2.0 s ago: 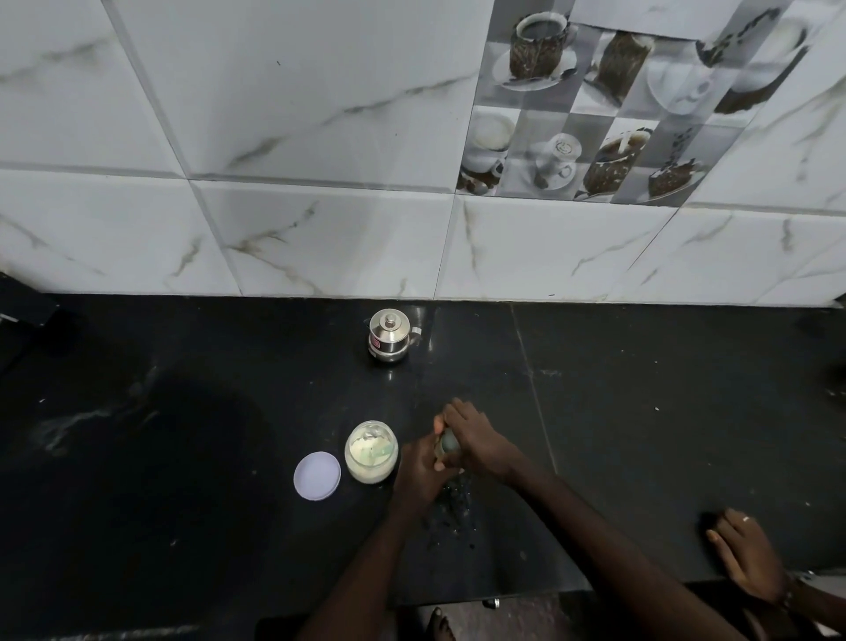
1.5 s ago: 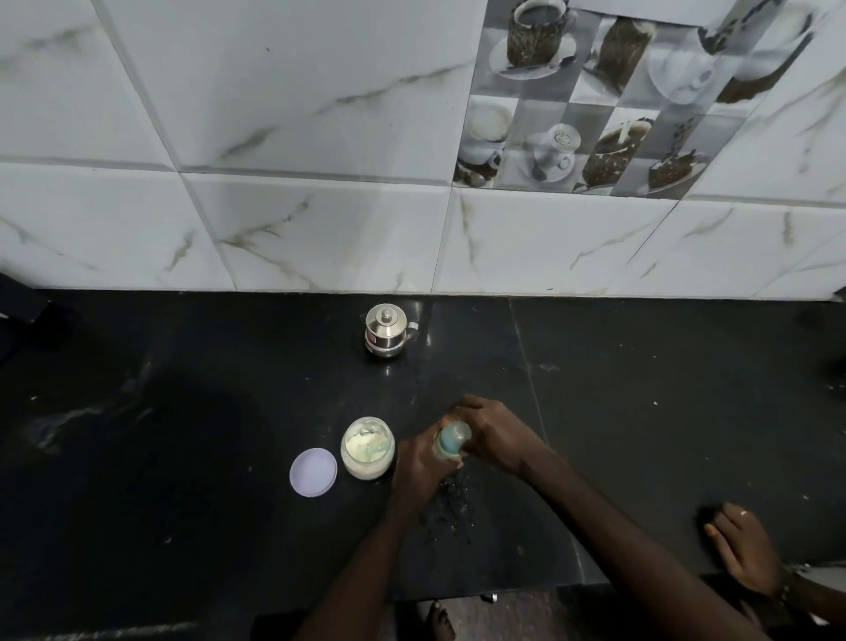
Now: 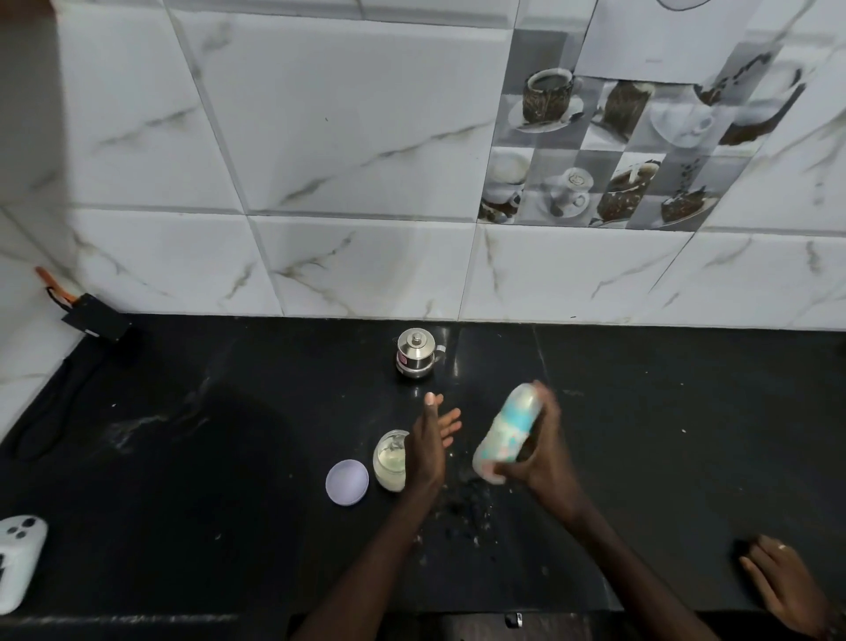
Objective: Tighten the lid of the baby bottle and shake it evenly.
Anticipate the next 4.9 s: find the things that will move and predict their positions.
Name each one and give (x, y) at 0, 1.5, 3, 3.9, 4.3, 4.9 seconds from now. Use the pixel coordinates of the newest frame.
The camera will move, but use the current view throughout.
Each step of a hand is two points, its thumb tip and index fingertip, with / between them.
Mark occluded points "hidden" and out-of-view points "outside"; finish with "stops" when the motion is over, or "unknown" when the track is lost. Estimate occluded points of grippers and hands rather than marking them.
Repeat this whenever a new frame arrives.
baby bottle with teal collar: (508, 432) (487, 448) (485, 435) (485, 444) (478, 459) (477, 450)
left hand: (429, 401)/(446, 402) (413, 395)/(444, 401) (415, 394)/(447, 401) (415, 387)/(447, 393) (414, 390)/(445, 396) (469, 446)/(472, 417)
right hand: (483, 480)/(524, 388) (470, 483)/(512, 398) (470, 476)/(500, 394) (468, 482)/(499, 402) (467, 489)/(492, 406) (462, 483)/(497, 409)

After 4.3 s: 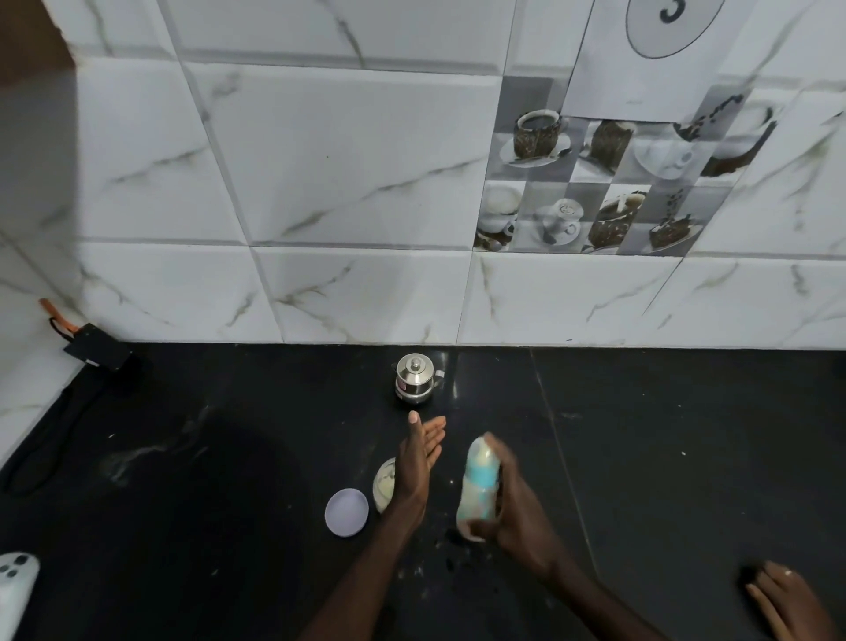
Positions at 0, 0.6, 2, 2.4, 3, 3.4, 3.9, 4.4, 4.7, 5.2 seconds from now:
left hand: (414, 417)/(445, 422) (469, 473)/(472, 443) (484, 490)/(482, 460) (471, 495)/(471, 457) (419, 467)/(427, 410) (367, 493)/(368, 436) (371, 509)/(370, 449) (355, 514)/(342, 473) (360, 530)/(340, 484) (363, 535)/(346, 482)
right hand: (468, 519)/(491, 433) (463, 511)/(496, 435) (478, 488)/(472, 474) unknown

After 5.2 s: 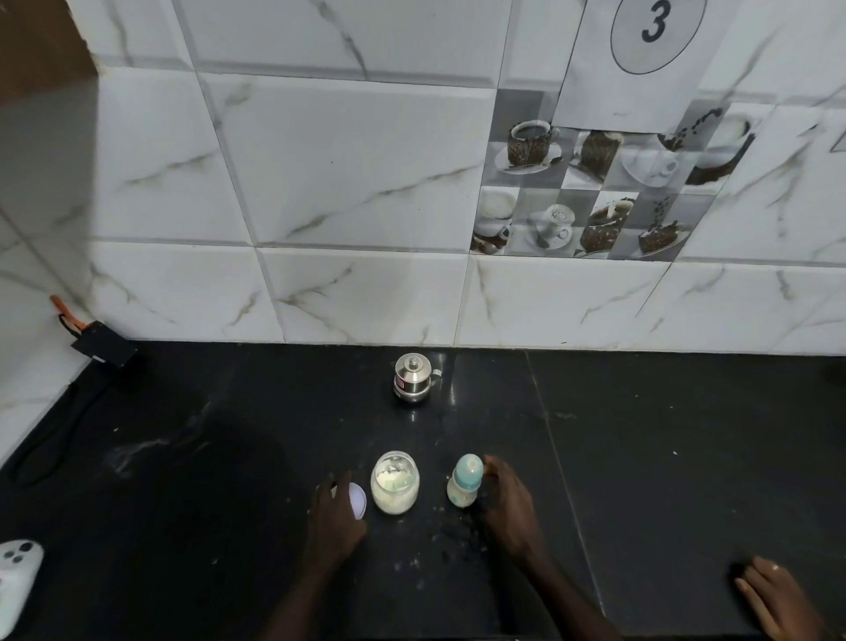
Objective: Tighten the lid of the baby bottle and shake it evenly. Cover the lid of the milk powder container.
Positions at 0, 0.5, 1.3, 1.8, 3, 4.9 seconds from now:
baby bottle with teal collar: (464, 481) (465, 480) (462, 464) (440, 399) stops
round lavender jar lid: (353, 501) (353, 501) (353, 501) (352, 491) (370, 432) (390, 464)
left hand: (361, 526)/(345, 475) (364, 530)/(349, 474) (364, 532)/(351, 474) (365, 527)/(352, 468) (387, 443)/(361, 418) (368, 528)/(368, 492)
right hand: (471, 497)/(478, 468) (469, 505)/(489, 454) (458, 479)/(479, 439) (441, 413)/(445, 388) (439, 438)/(440, 422) (394, 476)/(407, 452)

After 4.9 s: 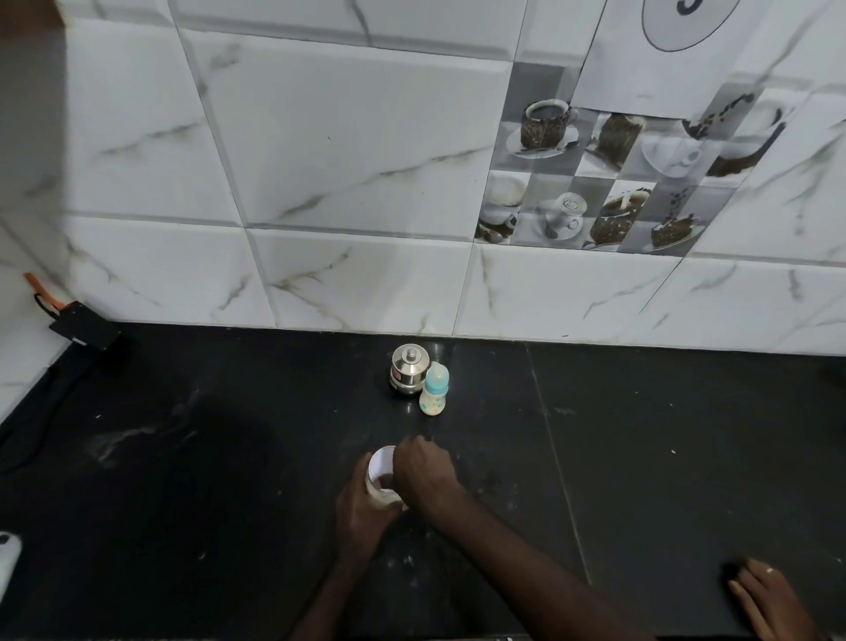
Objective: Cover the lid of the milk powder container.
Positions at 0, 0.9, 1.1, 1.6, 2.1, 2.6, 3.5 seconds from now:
clear milk powder jar: (385, 486) (381, 487) (380, 484) (376, 486) (374, 481) (394, 420) (393, 395)
round lavender jar lid: (387, 468) (382, 467) (381, 467) (374, 474) (375, 470) (394, 406) (392, 382)
left hand: (361, 525)/(362, 488) (407, 489)/(387, 459) (404, 498)/(382, 459) (400, 487)/(375, 462) (391, 483)/(380, 459) (414, 437)/(384, 398) (411, 411)/(384, 379)
right hand: (390, 474)/(404, 449) (387, 471)/(393, 463) (389, 475)/(393, 442) (390, 463)/(388, 462) (382, 482)/(389, 455) (404, 472)/(434, 438) (445, 473)/(445, 470)

